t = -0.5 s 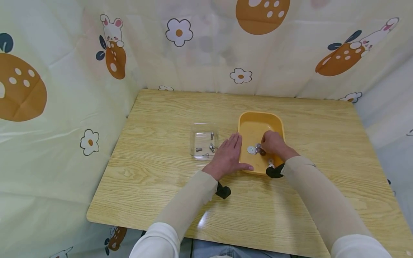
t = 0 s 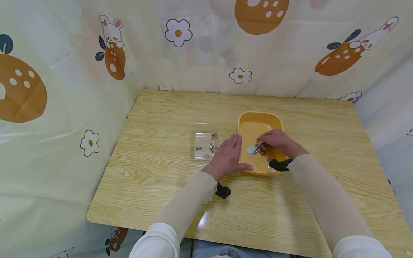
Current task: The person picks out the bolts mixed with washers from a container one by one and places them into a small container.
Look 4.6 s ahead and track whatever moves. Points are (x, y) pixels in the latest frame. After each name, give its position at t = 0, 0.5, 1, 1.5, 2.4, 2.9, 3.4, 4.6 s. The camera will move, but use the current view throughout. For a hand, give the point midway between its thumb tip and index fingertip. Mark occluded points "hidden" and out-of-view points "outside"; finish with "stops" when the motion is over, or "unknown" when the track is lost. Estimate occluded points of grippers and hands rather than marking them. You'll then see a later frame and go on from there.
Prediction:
small metal bolt: (259, 143) (259, 140) (256, 139) (254, 138) (245, 136) (240, 134) (228, 135) hidden
right hand: (263, 140) (262, 138) (260, 134) (258, 133) (248, 132) (243, 132) (232, 133) (213, 143)

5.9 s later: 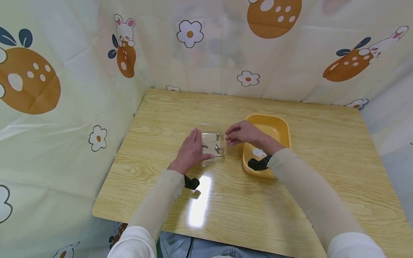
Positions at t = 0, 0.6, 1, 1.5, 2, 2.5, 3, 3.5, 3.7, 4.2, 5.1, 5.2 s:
left hand: (213, 142) (218, 142) (227, 141) (246, 145) (263, 153) stops
right hand: (233, 135) (261, 132) (270, 136) (276, 140) (279, 144) (278, 146) (273, 144) (273, 141) (271, 144) (271, 147) (271, 142) (271, 143)

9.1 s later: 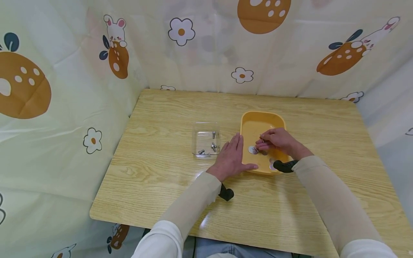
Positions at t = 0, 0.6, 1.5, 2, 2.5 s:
small metal bolt: (262, 139) (259, 137) (246, 133) (226, 138) (210, 138)
right hand: (265, 136) (262, 134) (249, 129) (229, 134) (218, 139)

